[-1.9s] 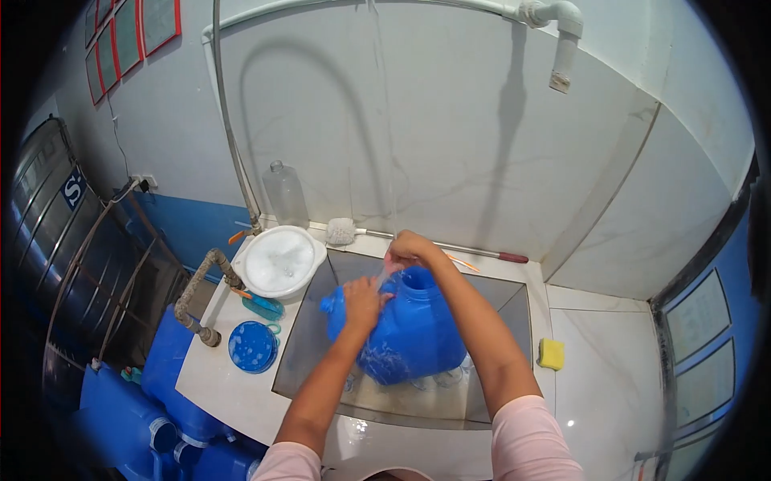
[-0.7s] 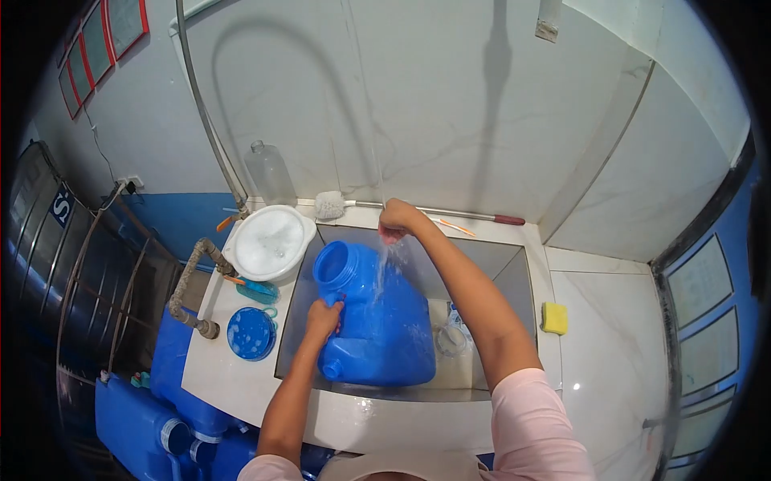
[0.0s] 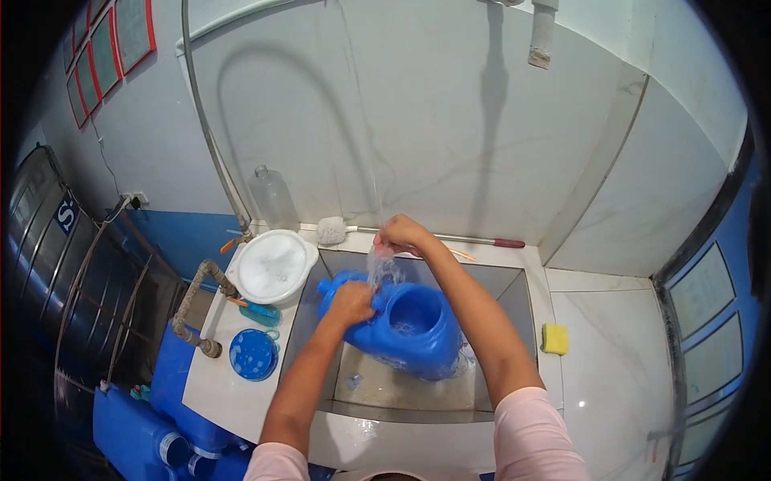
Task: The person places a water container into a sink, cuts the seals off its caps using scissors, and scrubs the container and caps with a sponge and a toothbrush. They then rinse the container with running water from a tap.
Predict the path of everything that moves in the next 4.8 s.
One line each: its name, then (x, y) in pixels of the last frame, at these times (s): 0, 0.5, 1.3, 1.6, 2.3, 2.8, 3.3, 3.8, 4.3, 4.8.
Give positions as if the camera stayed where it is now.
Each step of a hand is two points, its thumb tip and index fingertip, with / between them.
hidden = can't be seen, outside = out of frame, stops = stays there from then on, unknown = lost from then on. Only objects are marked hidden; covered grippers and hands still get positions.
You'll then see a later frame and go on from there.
blue plastic water container: (400, 329) (381, 354) (292, 335) (286, 330) (283, 328) (283, 328) (277, 326) (280, 325) (388, 340) (393, 332)
orange and white toothbrush: (461, 254) (420, 255) (453, 322) (454, 320) (447, 298) (449, 320) (439, 308) (441, 270) (452, 248) (452, 248)
left hand: (375, 304)/(377, 288) (350, 361)/(348, 349) (172, 323)/(168, 318) (169, 317)/(164, 310) (166, 308)/(161, 299) (166, 310)/(160, 301) (164, 311)/(157, 300) (173, 325)/(170, 319) (354, 336)/(342, 328) (375, 303)/(362, 290)
right hand: (384, 240)/(379, 244) (435, 268)/(432, 262) (468, 334)/(456, 321) (459, 333)/(451, 322) (461, 312)/(450, 303) (458, 331)/(451, 320) (459, 306)/(451, 299) (450, 278)/(443, 274) (382, 234)/(378, 240) (377, 247)/(373, 253)

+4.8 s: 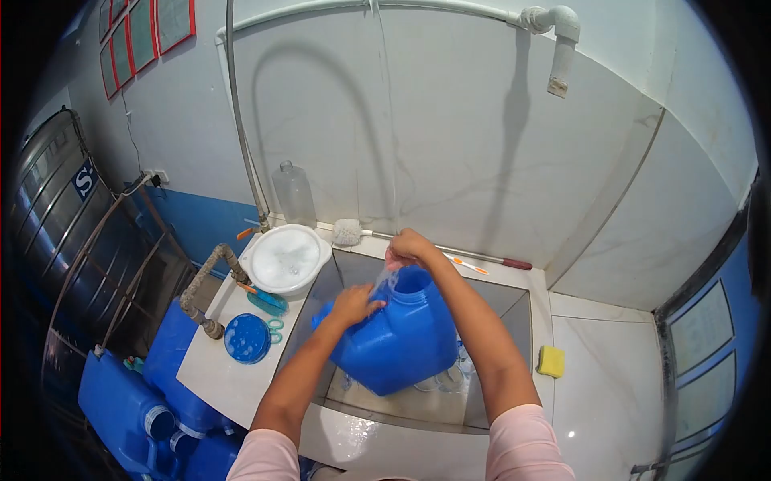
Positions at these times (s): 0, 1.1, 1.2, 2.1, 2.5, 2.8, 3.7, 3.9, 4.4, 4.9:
blue plastic water container: (395, 335) (391, 337) (387, 342) (311, 305) (316, 311) (313, 292) (484, 310) (418, 316) (401, 345) (382, 343)
left hand: (382, 305)/(370, 292) (374, 311)/(372, 301) (372, 318)/(364, 310) (215, 372)/(244, 369) (210, 376)/(234, 369) (201, 365)/(227, 356) (545, 315)/(493, 193) (324, 251)/(304, 206) (384, 333)/(376, 318) (360, 322)/(349, 319)
right hand: (390, 252)/(386, 256) (391, 273)/(393, 271) (385, 314)/(378, 288) (351, 180)/(369, 175) (354, 191)/(374, 183) (362, 183)/(382, 179) (472, 327)/(466, 319) (514, 316)/(523, 308) (394, 316)/(389, 287) (396, 260)/(393, 266)

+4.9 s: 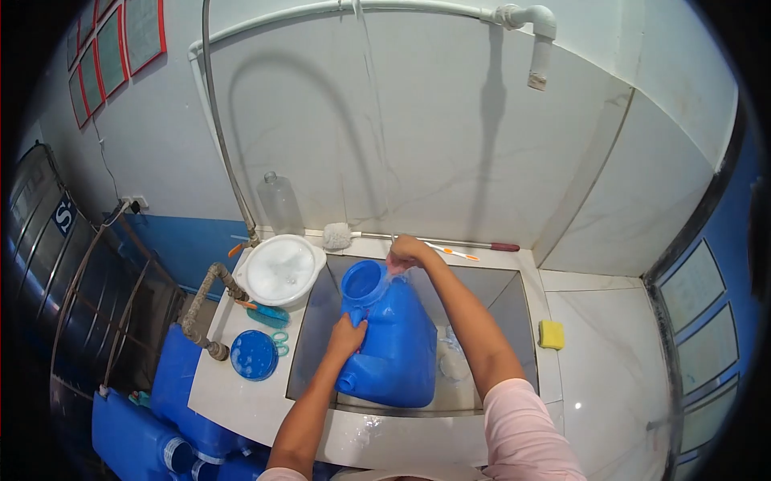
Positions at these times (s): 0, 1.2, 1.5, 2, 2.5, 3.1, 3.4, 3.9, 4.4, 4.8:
blue plastic water container: (389, 339) (395, 336) (406, 341) (362, 289) (336, 317) (289, 300) (326, 323) (328, 296) (426, 281) (496, 285)
left hand: (365, 322)/(353, 320) (380, 297)/(379, 324) (341, 332)/(352, 335) (296, 376)/(319, 374) (250, 400)/(273, 394) (203, 387)/(226, 380) (236, 402)/(258, 398) (200, 383)/(225, 372) (311, 238)/(328, 210) (238, 294)/(239, 291)
right hand: (391, 257)/(388, 263) (388, 305)/(376, 287) (399, 311)/(392, 284) (369, 180)/(379, 162) (353, 188)/(368, 184) (337, 171)/(360, 169) (350, 207)/(370, 203) (384, 205)/(396, 183) (453, 322)/(458, 309) (442, 335)/(451, 320)

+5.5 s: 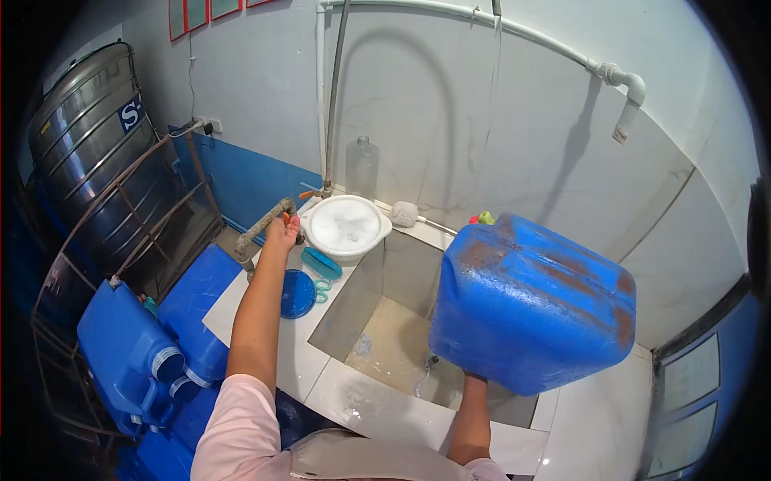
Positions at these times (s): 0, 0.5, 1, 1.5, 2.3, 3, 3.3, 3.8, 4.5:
blue plastic water container: (530, 305) (523, 302) (517, 300) (516, 300) (522, 252) (512, 269) (490, 319) (465, 333) (444, 321)
orange valve lever: (286, 219) (287, 219) (288, 217) (289, 220) hidden hidden hidden (308, 245) (308, 245)
left hand: (282, 218)/(285, 214) (292, 221)/(286, 214) (296, 222)/(283, 208) (295, 223)/(287, 209) (310, 205)/(310, 194) (298, 217)/(300, 202) (434, 239)/(436, 204) (460, 311)/(463, 298) (440, 303)/(437, 294)
right hand: (468, 336)/(477, 326) (458, 335)/(465, 323) (482, 335)/(475, 325) (487, 336)/(479, 323) (512, 315)/(501, 300) (574, 324)/(570, 309) (544, 307)/(551, 295) (485, 268)/(489, 268) (442, 235)/(443, 240)

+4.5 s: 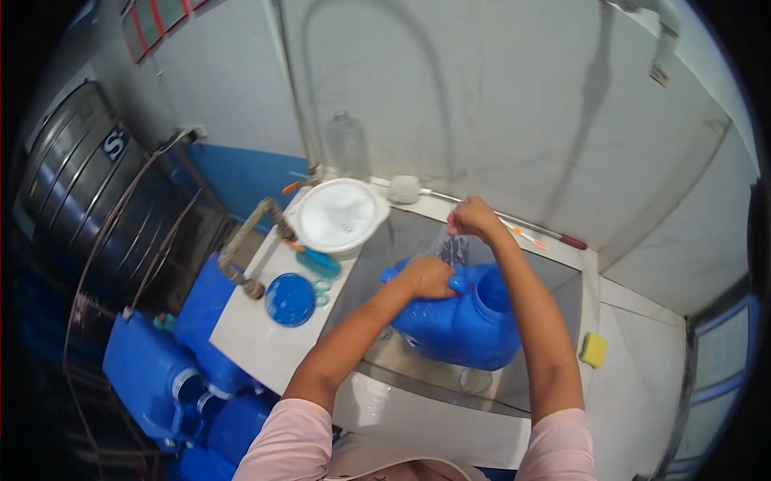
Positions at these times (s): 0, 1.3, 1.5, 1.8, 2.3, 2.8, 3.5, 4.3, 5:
blue plastic water container: (458, 315) (398, 344) (402, 330) (359, 308) (355, 309) (353, 300) (465, 332) (488, 364) (488, 364)
teal scrub brush: (318, 262) (533, 297) (523, 281) (506, 256) (473, 211) (530, 232) (592, 258) (594, 292) (594, 292)
large round blue lid: (290, 299) (290, 299) (290, 299) hidden hidden hidden hidden (294, 298) (431, 243)
left hand: (452, 296)/(448, 283) (340, 358)/(318, 366) (300, 361)/(285, 365) (274, 371)/(272, 359) (282, 362)/(283, 357) (278, 357)/(283, 351) (461, 348)/(460, 337) (310, 316)/(291, 270) (426, 225)/(444, 239)
right hand: (447, 214)/(448, 220) (545, 294)/(532, 285) (497, 300)/(481, 293) (483, 255)/(467, 257) (475, 227)/(460, 231) (457, 262)/(444, 267) (583, 269)/(586, 261) (452, 206)/(451, 213) (446, 198)/(450, 203)

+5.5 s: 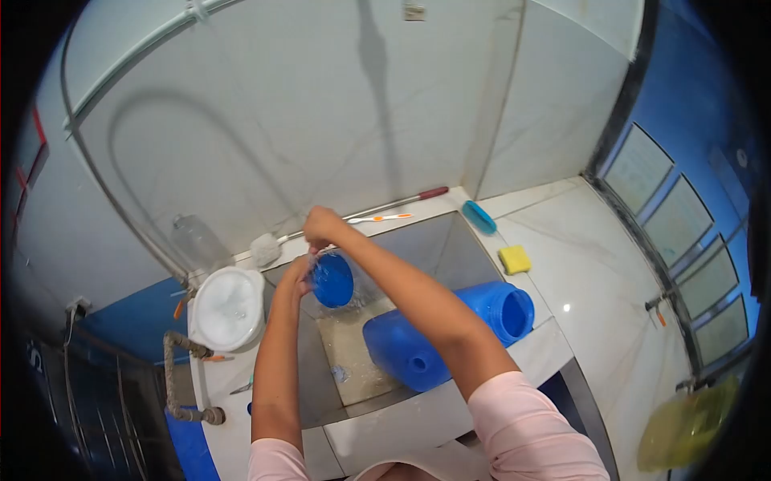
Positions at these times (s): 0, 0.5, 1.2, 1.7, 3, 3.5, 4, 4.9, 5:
large round blue lid: (331, 279) (322, 252) (317, 264) (323, 244) (427, 264) (426, 267) (428, 268) (479, 266) (507, 278)
small blue cap: (251, 408) (251, 408) (251, 408) (257, 389) (351, 291) hidden hidden hidden hidden
left hand: (320, 247)/(327, 252) (323, 273)/(323, 265) (276, 381)/(269, 370) (264, 391)/(252, 385) (351, 280)/(353, 284) (432, 364)/(411, 358) (428, 379)/(427, 359) (470, 347)/(469, 326) (462, 334)/(460, 325)
right hand: (306, 249)/(310, 242) (310, 229)/(312, 233) (339, 282)/(324, 278) (341, 275)/(324, 270) (450, 255)/(439, 258) (447, 258)/(439, 258) (448, 259)/(440, 258) (503, 250)/(493, 238) (528, 255)/(519, 246)

